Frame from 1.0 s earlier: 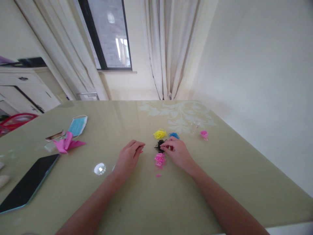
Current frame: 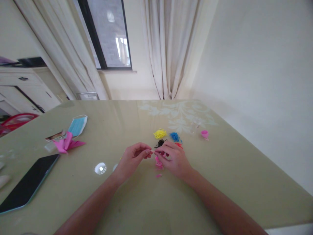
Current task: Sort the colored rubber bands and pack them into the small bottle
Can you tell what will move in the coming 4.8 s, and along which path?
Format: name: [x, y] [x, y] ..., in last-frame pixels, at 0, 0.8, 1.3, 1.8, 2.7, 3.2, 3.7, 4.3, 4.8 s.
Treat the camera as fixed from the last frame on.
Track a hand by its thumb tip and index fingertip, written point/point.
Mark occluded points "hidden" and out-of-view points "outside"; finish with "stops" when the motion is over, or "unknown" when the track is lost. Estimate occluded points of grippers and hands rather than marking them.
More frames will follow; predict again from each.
pink rubber band: [153, 153] [162, 155] [159, 164] hidden hidden hidden hidden hidden hidden
red rubber band: hidden hidden hidden [154, 156] [179, 144] [179, 145] hidden hidden hidden
blue rubber band: hidden hidden hidden hidden hidden hidden [151, 149] [170, 146] [183, 143]
left hand: [151, 150]/[151, 151] [140, 151]/[142, 154] [145, 148]/[146, 151] [154, 157]/[153, 156] [134, 150]/[138, 151] [135, 146]/[139, 146] [150, 151]/[149, 149] [146, 152]/[149, 149] [145, 153]/[149, 154]
right hand: [156, 152]/[155, 154] [163, 157]/[163, 157] [159, 166]/[159, 167] [156, 157]/[154, 158] [179, 144]/[180, 145] [181, 143]/[180, 144] [157, 153]/[157, 148] [172, 145]/[170, 147] [186, 143]/[183, 144]

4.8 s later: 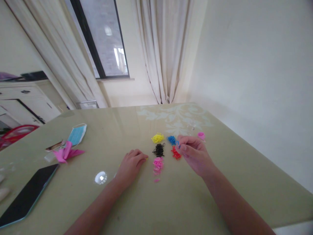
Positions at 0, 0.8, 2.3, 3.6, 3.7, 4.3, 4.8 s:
blue rubber band: [178, 146] [176, 137] hidden hidden hidden hidden hidden
yellow rubber band: hidden hidden [157, 153] [166, 138] [163, 135] hidden hidden
left hand: [144, 158]/[148, 159] [143, 154]/[145, 157] [136, 156]/[134, 156] [139, 152]/[142, 154] [139, 152]/[143, 153] [148, 155]/[150, 152] [150, 159]/[151, 158]
right hand: [180, 146]/[178, 147] [177, 134]/[177, 137] [161, 153]/[159, 153] [168, 137]/[168, 139] [165, 134]/[164, 137] [155, 153]/[154, 151] [154, 155]/[152, 157]

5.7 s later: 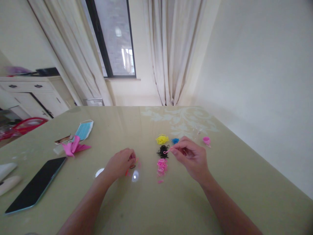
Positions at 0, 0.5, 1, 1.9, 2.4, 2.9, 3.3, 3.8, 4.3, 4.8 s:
pink rubber band: [166, 152] [161, 162] [161, 165] hidden hidden hidden hidden hidden hidden hidden
yellow rubber band: hidden hidden [149, 153] [167, 155] [171, 148] [167, 141] [168, 138] hidden hidden hidden
pink rubber band: hidden hidden hidden hidden hidden hidden hidden [150, 156] [156, 154] [171, 152]
left hand: [132, 159]/[133, 161] [137, 150]/[137, 153] [148, 153]/[148, 154] [145, 153]/[145, 153] [139, 157]/[142, 159] [144, 151]/[147, 153] [150, 151]/[150, 152] [153, 155]/[151, 155] [150, 155]/[149, 151] [139, 162]/[140, 161]
right hand: [173, 148]/[171, 149] [163, 163]/[162, 163] [162, 166]/[162, 166] [169, 154]/[169, 158] [173, 149]/[173, 151] [168, 139]/[168, 141] [171, 139]/[168, 140] [158, 154]/[160, 151] [160, 154]/[158, 155] [174, 152]/[173, 152]

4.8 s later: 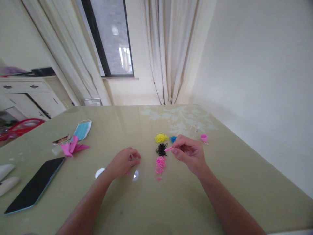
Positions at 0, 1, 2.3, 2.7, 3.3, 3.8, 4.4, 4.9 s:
pink rubber band: [168, 149] [159, 162] hidden hidden hidden hidden hidden hidden
black rubber band: hidden hidden hidden hidden hidden [152, 158] [168, 149] [164, 145]
left hand: [138, 160]/[139, 160] [147, 152]/[146, 152] [134, 161]/[134, 162] [134, 160]/[134, 162] [149, 154]/[147, 152] [152, 160]/[151, 155] [146, 152]/[147, 156] [146, 151]/[145, 155]
right hand: [171, 149]/[170, 149] [159, 163]/[159, 163] [158, 167]/[159, 170] [158, 170]/[162, 172] [155, 159]/[156, 159] [155, 158]/[153, 160] [170, 150]/[170, 151] [166, 145]/[166, 146]

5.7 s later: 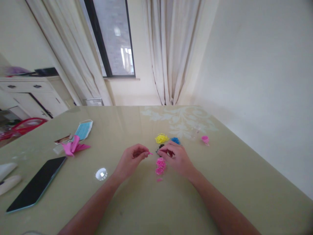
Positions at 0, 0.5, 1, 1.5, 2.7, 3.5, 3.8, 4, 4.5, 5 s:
pink rubber band: [150, 153] [153, 155] [154, 156] [153, 160] [166, 151] [160, 161] hidden hidden hidden hidden
black rubber band: hidden hidden hidden hidden hidden [149, 155] [153, 158] [155, 154] [163, 147] hidden
left hand: [149, 153]/[148, 153] [152, 155]/[150, 155] [154, 157]/[153, 158] [155, 161]/[151, 162] [135, 153]/[135, 155] [149, 155]/[147, 154] [154, 162]/[151, 159] [152, 160]/[150, 157] [133, 158]/[134, 159] [144, 151]/[144, 152]
right hand: [158, 152]/[159, 153] [155, 157]/[154, 157] [155, 156]/[155, 157] [155, 158]/[155, 159] [170, 150]/[171, 152] [160, 162]/[163, 165] [153, 160]/[154, 161] [157, 156]/[157, 159] [165, 147]/[164, 150] [167, 146]/[166, 148]

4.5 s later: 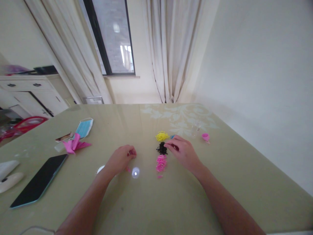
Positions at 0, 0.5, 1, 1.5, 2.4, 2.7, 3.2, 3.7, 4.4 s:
red rubber band: hidden hidden [152, 154] [154, 155] [177, 139] [180, 144] [180, 148] hidden hidden
pink rubber band: hidden hidden hidden hidden [131, 170] [131, 169] [132, 161] [140, 159] [154, 156]
left hand: [134, 155]/[134, 157] [145, 148]/[145, 150] [152, 152]/[150, 156] [153, 155]/[152, 157] [129, 168]/[132, 169] [129, 169]/[131, 170] [131, 161]/[131, 163] [139, 148]/[137, 152] [155, 157]/[154, 157]
right hand: [165, 144]/[164, 147] [167, 143]/[166, 146] [155, 155]/[154, 151] [158, 154]/[156, 155] [179, 137]/[179, 140] [181, 142]/[181, 144] [181, 147]/[182, 149] [183, 148]/[184, 149] [154, 157]/[155, 158]

